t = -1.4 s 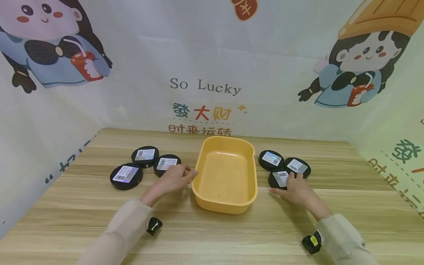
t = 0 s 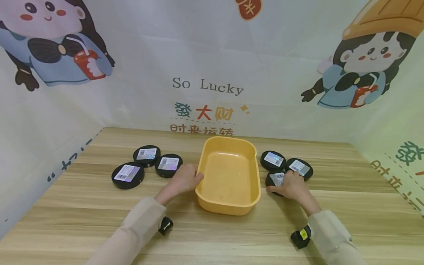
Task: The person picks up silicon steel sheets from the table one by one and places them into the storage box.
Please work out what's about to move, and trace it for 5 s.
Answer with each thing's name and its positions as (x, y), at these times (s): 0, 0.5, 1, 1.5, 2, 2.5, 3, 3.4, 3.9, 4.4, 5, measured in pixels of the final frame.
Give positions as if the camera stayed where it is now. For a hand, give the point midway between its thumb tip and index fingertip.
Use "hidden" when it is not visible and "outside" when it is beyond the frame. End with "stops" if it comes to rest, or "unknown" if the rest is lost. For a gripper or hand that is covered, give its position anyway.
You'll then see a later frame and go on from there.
black round disc with barcode label: (278, 181) (278, 175) (273, 157) (259, 152) (247, 151) (238, 150) (231, 157) (229, 161) (228, 165) stops
right hand: (268, 181) (268, 174) (266, 154) (252, 150) (241, 150) (231, 149) (224, 154) (223, 160) (223, 166) (223, 168) (227, 158)

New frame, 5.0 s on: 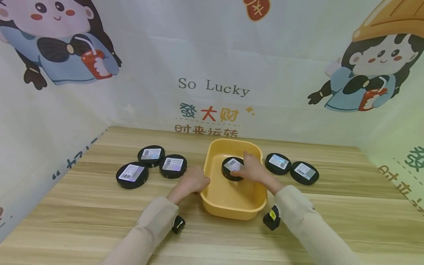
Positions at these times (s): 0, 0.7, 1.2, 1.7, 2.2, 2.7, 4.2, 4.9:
black round disc with barcode label: (305, 172) (305, 172) (305, 172) (305, 172) (304, 172) (304, 172) (294, 156) (269, 158)
right hand: (231, 160) (259, 151) (285, 156) (297, 165) (294, 173) (292, 172) (284, 156) (260, 157)

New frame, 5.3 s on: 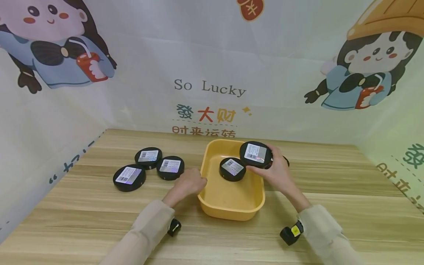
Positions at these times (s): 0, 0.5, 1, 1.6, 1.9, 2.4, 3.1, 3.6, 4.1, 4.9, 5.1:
black round disc with barcode label: (256, 155) (247, 153) (238, 156) (233, 161) stops
right hand: (249, 155) (240, 152) (233, 154) (227, 160) (227, 160) (226, 164) (226, 165) (229, 160) (236, 156) (255, 154) (259, 154)

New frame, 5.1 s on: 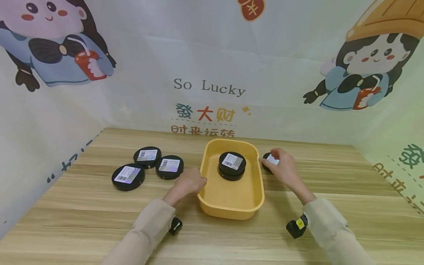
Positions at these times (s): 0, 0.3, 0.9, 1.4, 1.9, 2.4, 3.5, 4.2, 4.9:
right hand: (259, 154) (264, 155) (273, 157) (275, 157) (270, 160) (266, 165) (267, 165) (270, 164) (270, 157)

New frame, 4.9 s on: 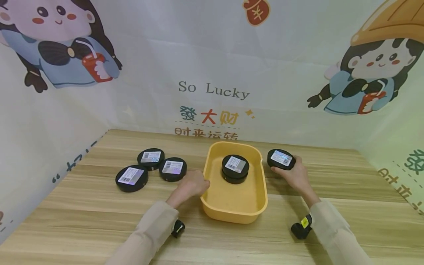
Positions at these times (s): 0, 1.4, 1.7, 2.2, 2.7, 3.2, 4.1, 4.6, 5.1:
black round disc with barcode label: (281, 160) (264, 153) (256, 153) (245, 155) (239, 157) (237, 159) stops
right hand: (274, 160) (255, 153) (248, 153) (239, 155) (235, 155) (232, 158) stops

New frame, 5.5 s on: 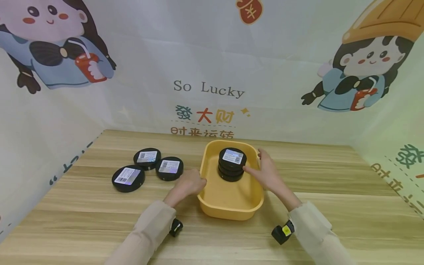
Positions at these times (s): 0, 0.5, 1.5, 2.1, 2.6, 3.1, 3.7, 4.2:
left hand: (197, 179) (197, 179) (195, 168) (144, 164) (130, 176) (130, 180) (129, 181) (124, 178)
right hand: (244, 156) (246, 175) stops

